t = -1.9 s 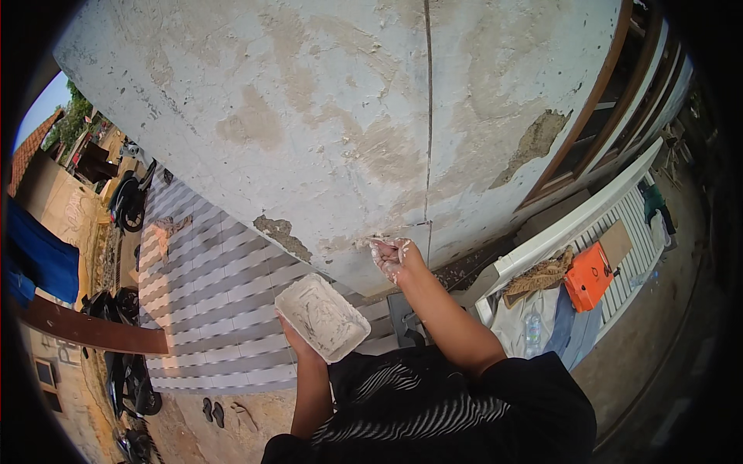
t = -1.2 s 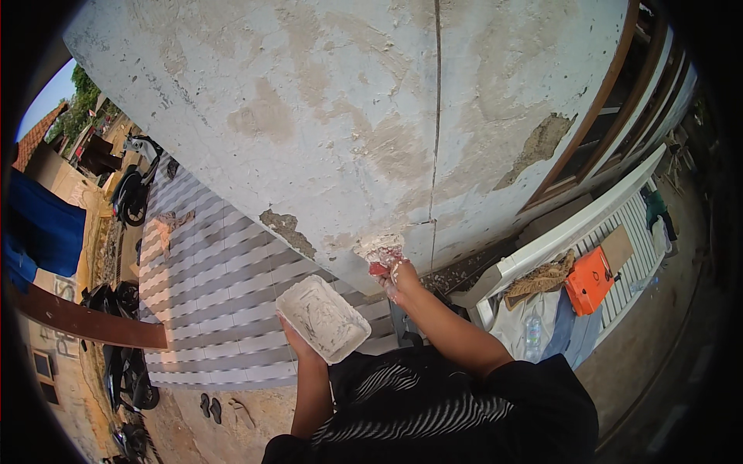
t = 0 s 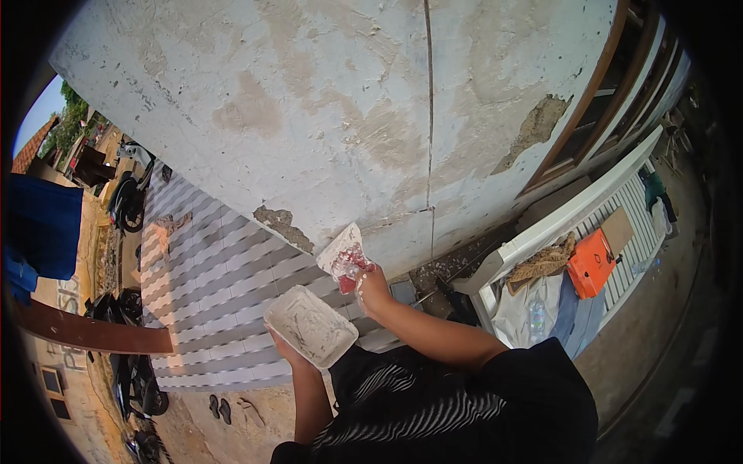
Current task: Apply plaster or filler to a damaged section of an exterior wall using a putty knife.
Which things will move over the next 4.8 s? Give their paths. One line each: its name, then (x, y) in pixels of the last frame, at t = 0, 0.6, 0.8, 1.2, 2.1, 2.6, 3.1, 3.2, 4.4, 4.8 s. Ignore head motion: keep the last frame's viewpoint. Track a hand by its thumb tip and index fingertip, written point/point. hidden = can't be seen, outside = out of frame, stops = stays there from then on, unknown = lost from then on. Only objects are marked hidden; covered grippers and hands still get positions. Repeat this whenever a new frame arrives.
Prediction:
white plastic tub of filler: (311, 326) (316, 318) (317, 315) (318, 315) (319, 314) (328, 308) (319, 311) (317, 309) (309, 314) (292, 309)
red putty knife: (344, 256) (399, 232) (400, 229) (406, 240) (401, 232) (412, 245) (354, 251) (357, 253) (422, 231) (360, 251)
right hand: (348, 267)/(343, 262) (403, 232)/(401, 226) (407, 227)/(405, 222) (411, 238)/(407, 233) (402, 229)/(400, 225) (416, 241)/(413, 236) (361, 257)/(355, 252) (364, 260)/(359, 255) (416, 244)/(420, 235) (357, 263)/(360, 261)

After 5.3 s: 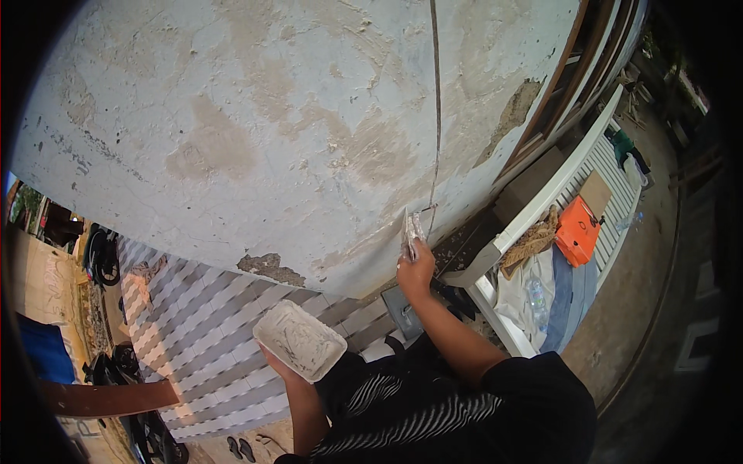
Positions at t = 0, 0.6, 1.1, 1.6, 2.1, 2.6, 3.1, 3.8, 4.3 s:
white plastic tub of filler: (300, 340) (295, 348) (290, 351) (304, 351) (306, 355) (309, 354) (312, 353) (300, 356) (338, 335)
red putty knife: (412, 232) (378, 276) (319, 301) (359, 254) (394, 249) (341, 291) (416, 244) (355, 295) (384, 270)
left hand: (258, 338)/(276, 315) (254, 347)/(272, 324) (248, 350)/(265, 326) (260, 353)/(275, 329) (263, 358)/(277, 333) unknown
right hand: (400, 255)/(404, 247) (379, 295)/(381, 287) (336, 316)/(334, 307) (369, 256)/(372, 250) (389, 263)/(391, 254) (353, 302)/(347, 288) (415, 259)/(418, 249) (365, 307)/(358, 297) (414, 265)/(404, 265)

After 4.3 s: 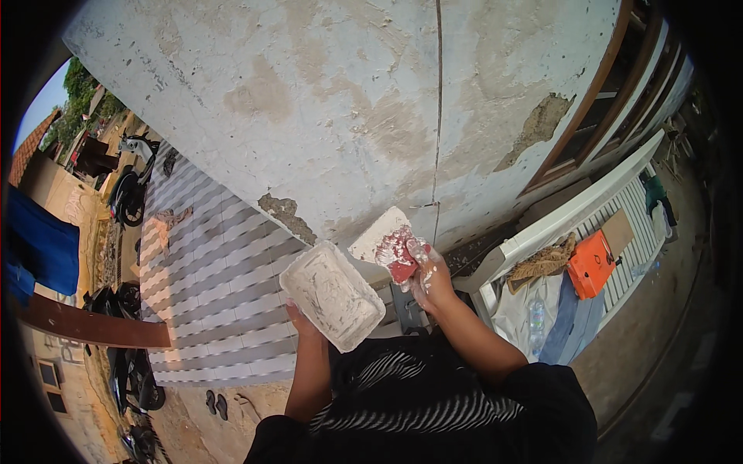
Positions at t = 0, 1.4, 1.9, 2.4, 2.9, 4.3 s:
white plastic tub of filler: (332, 296) (322, 266) (322, 272) (329, 284) (324, 277) (323, 281)
red putty knife: (387, 244) (367, 264) (369, 263) (376, 255) (386, 263) (385, 257)
left hand: (279, 298)/(301, 265) (294, 295)/(289, 246) (293, 292)/(300, 251) (294, 302)/(295, 256) (291, 313)/(287, 266) (289, 302)/(290, 270)
right hand: (415, 245)/(406, 244) (384, 271)/(381, 262) (389, 271)/(385, 263) (389, 275)/(392, 263) (399, 279)/(403, 272) (403, 266)/(399, 259)

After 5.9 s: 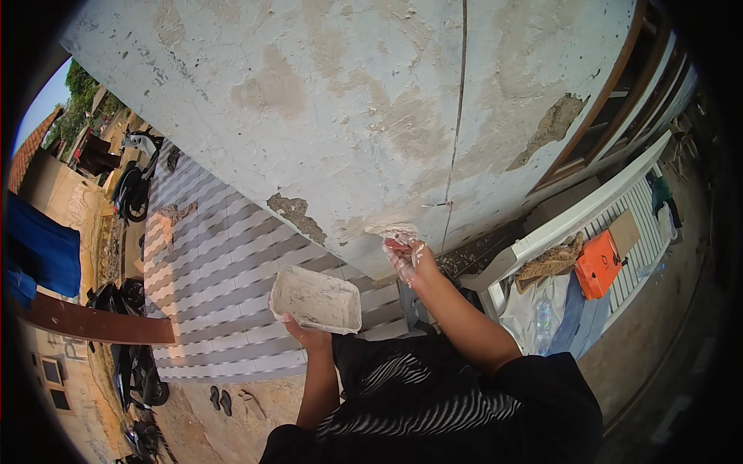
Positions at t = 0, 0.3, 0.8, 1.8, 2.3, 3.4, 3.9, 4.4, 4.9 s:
white plastic tub of filler: (316, 299) (315, 298) (315, 298) (316, 300) (316, 301) (327, 308) (364, 296) (370, 288) (376, 280)
red putty knife: (394, 235) (398, 243) (396, 243) (369, 231) (370, 238) (383, 247) (363, 230) (367, 227) (373, 225)
right hand: (404, 241)/(397, 239) (412, 245)/(402, 243) (409, 240)/(398, 240) (392, 227)/(378, 227) (388, 245)/(376, 243) (389, 257)/(388, 247) (378, 237)/(378, 228) (377, 232)/(379, 226) (388, 232)/(387, 223)

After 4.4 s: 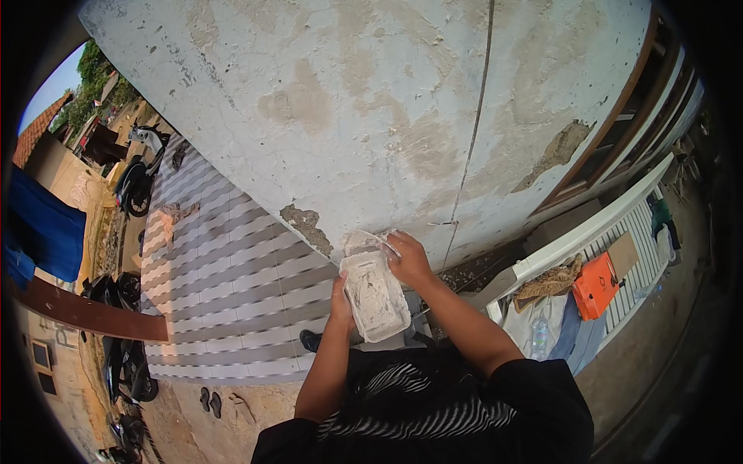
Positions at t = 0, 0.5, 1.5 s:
white plastic tub of filler: (373, 302) (380, 294) (327, 328)
right hand: (384, 247)/(386, 241) (394, 247)/(394, 238) (390, 250)/(373, 250)

